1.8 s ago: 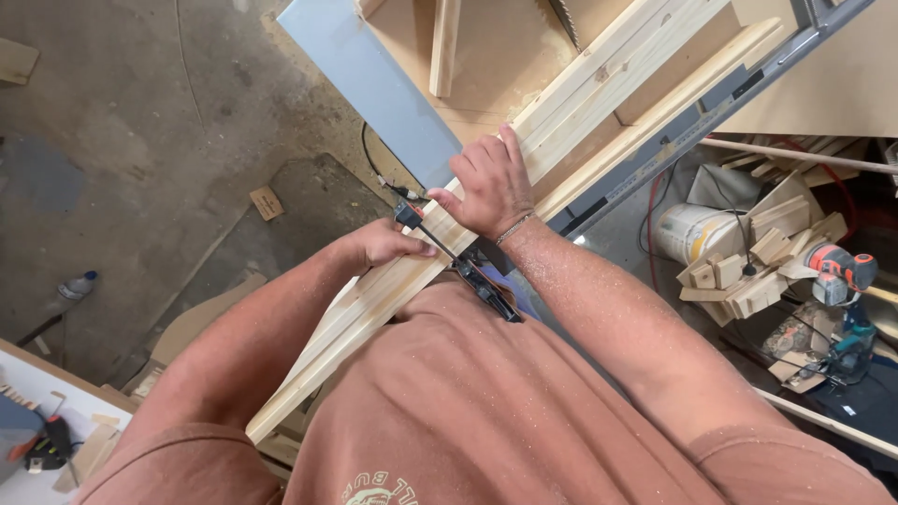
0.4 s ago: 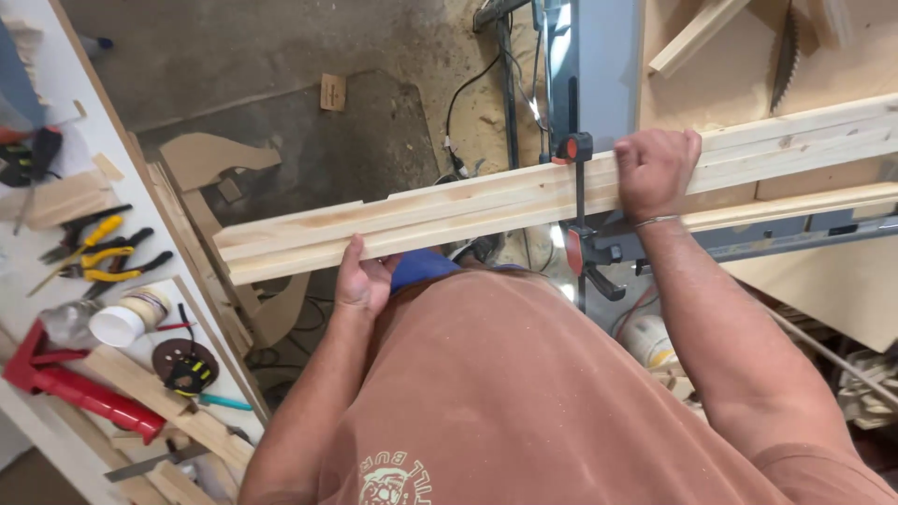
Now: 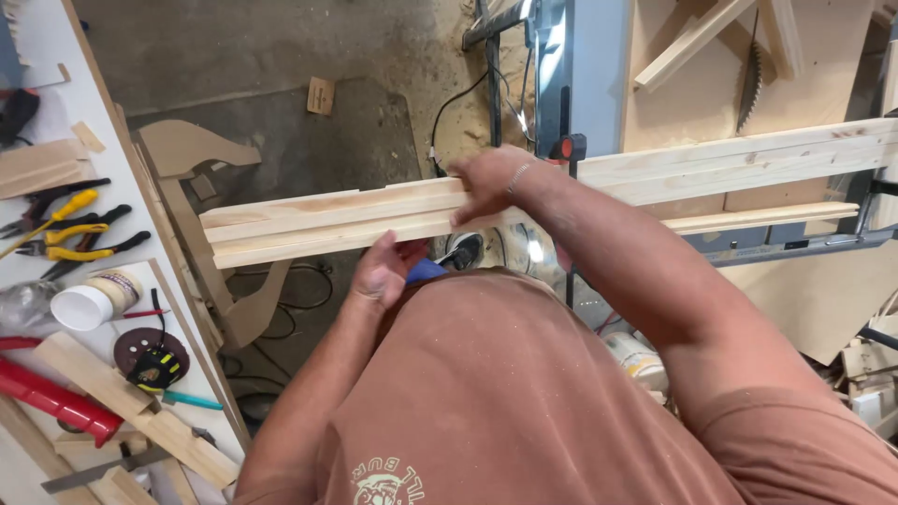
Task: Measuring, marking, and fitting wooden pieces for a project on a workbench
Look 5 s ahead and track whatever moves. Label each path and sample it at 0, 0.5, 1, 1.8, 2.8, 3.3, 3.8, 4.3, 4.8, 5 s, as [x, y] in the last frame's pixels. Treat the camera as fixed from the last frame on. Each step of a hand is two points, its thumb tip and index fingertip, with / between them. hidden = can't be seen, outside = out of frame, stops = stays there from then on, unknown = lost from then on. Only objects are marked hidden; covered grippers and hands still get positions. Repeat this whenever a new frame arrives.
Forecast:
clamped bundle of long pine boards: [589, 182] [595, 189] [593, 195] [574, 195] [571, 189] [575, 193] [570, 185] stops
left hand: [392, 231]/[403, 222] [431, 233]/[420, 215] [438, 246]/[417, 219] [493, 241]/[483, 225] [544, 193]/[513, 189] [570, 198]/[524, 192] [555, 196]/[532, 177] [535, 172]/[509, 164] [716, 288]/[710, 290] [753, 290]/[729, 267]
right hand: [448, 229]/[443, 171] [461, 234]/[458, 194] [465, 240]/[448, 196] [595, 136]/[619, 161] [612, 127]/[631, 145] [634, 145]/[656, 152] [659, 131]/[675, 143] [681, 391]/[678, 387] outside/[629, 504] [667, 482]/[658, 471]

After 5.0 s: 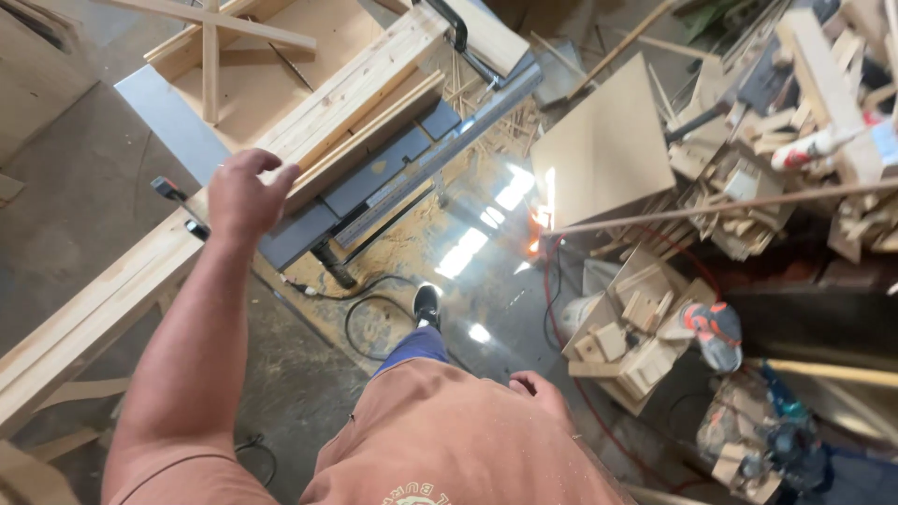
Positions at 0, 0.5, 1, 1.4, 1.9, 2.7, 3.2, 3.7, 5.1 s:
clamped bundle of long pine boards: [217, 203] [233, 209] [229, 220] [233, 227] [249, 209] [253, 219] [248, 213] [241, 206] [244, 202]
left hand: [298, 163]/[282, 165] [352, 127]/[305, 89] [353, 137]/[310, 98] [356, 144]/[319, 105] [383, 113]/[345, 89] [298, 108]/[294, 129] [285, 88]/[282, 112] [299, 76]/[297, 101] [343, 128]/[300, 104]
right hand: [512, 386]/[511, 384] [560, 239]/[563, 235] [501, 65]/[512, 35] [486, 55]/[500, 13] outside [335, 62]/[362, 67] [333, 80]/[352, 78] [328, 87]/[337, 87] [391, 98]/[365, 62]

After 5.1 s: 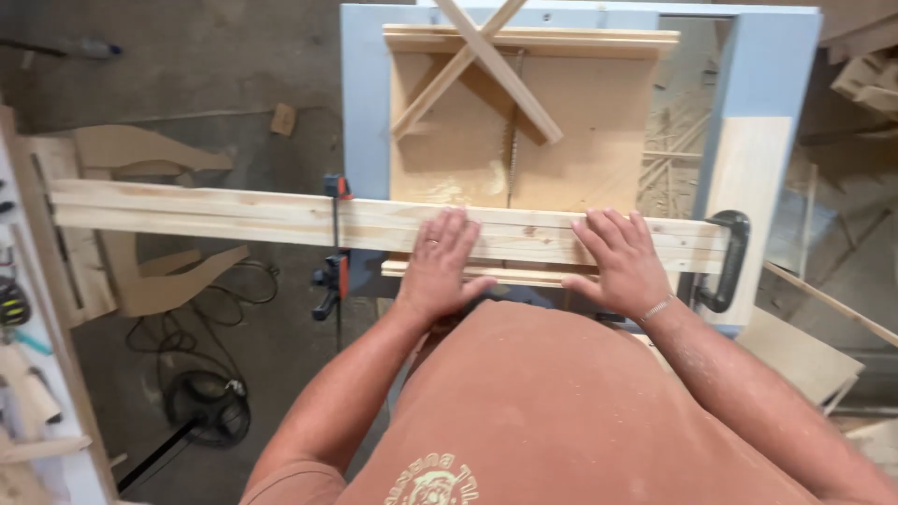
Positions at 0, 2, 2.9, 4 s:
clamped bundle of long pine boards: [368, 224] [388, 232] [368, 232] [377, 227]
left hand: [492, 281]/[477, 226] [154, 190]/[183, 200] [210, 207]/[235, 202] [181, 234]/[182, 213]
right hand: [562, 284]/[577, 225] [747, 239]/[736, 256] [726, 259]/[718, 266] [690, 249]/[725, 229]

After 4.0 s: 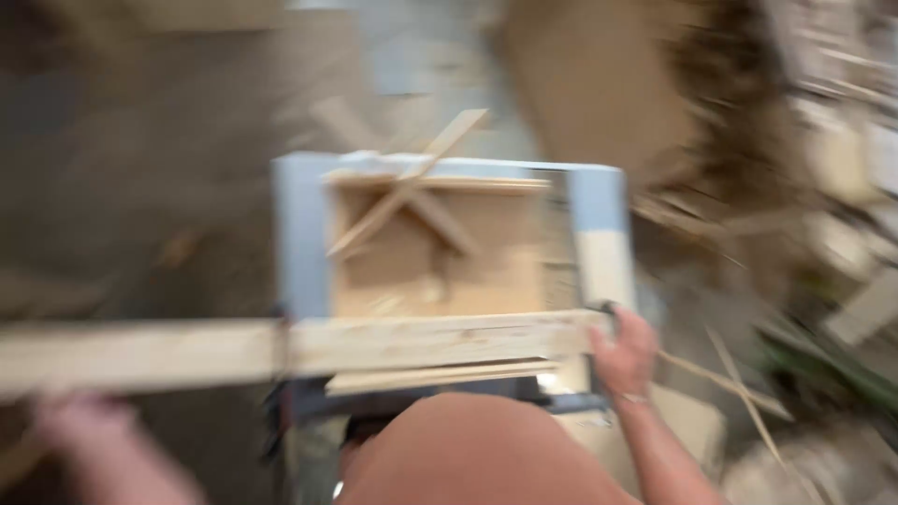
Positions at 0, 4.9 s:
left hand: [44, 391]/[48, 364] outside

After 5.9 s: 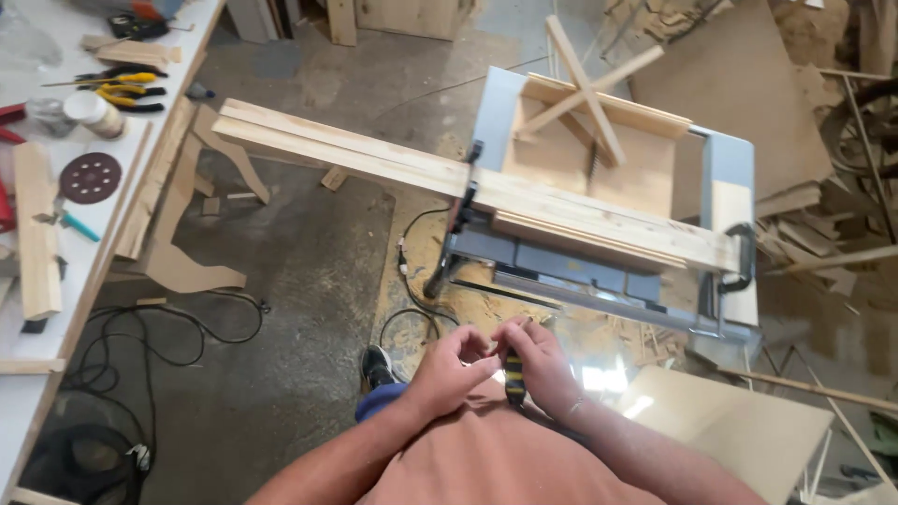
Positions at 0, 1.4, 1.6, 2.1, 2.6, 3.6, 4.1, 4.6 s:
black and yellow tape measure: [514, 376] [593, 425] [576, 409] [634, 338] [646, 275] [634, 254] [634, 252] [629, 260]
left hand: [496, 367]/[491, 358] [574, 430]/[569, 427] [558, 422]/[550, 420] [470, 246]/[463, 250] [324, 160]/[324, 166] [332, 160]/[332, 170] [337, 162]/[346, 174] [332, 175]/[335, 185]
right hand: [507, 328]/[494, 343] [577, 431]/[575, 414] [560, 426]/[564, 408] [603, 332]/[606, 339] [628, 257]/[626, 269] [610, 241]/[616, 253] stops

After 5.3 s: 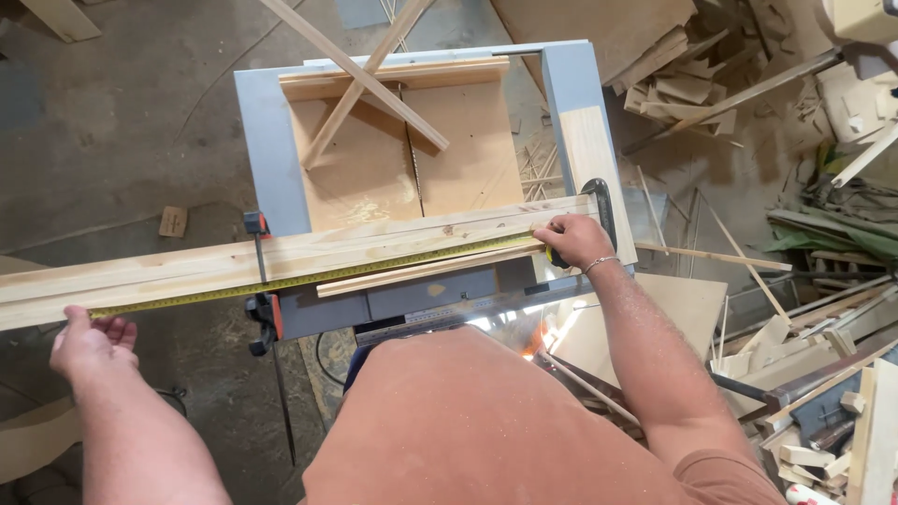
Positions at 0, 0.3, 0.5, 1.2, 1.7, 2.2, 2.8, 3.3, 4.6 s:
black and yellow tape measure: [557, 257] [559, 257] [562, 257] [552, 264] [528, 265] [514, 258] [517, 259] [518, 260] [509, 263]
left hand: [70, 305]/[86, 316] [65, 310]/[86, 320] [71, 310]/[89, 321] [104, 334]/[106, 324] [74, 310]/[98, 320] [86, 301]/[104, 312] [76, 308]/[107, 316] [44, 281]/outside [392, 256]/[359, 213]
right hand: [535, 232]/[558, 245] [539, 236]/[563, 246] [540, 233]/[563, 242] [531, 237]/[548, 245] [497, 235]/[522, 244] [473, 235]/[509, 257] [476, 240]/[513, 251] [476, 238]/[510, 246] [470, 238]/[502, 240]

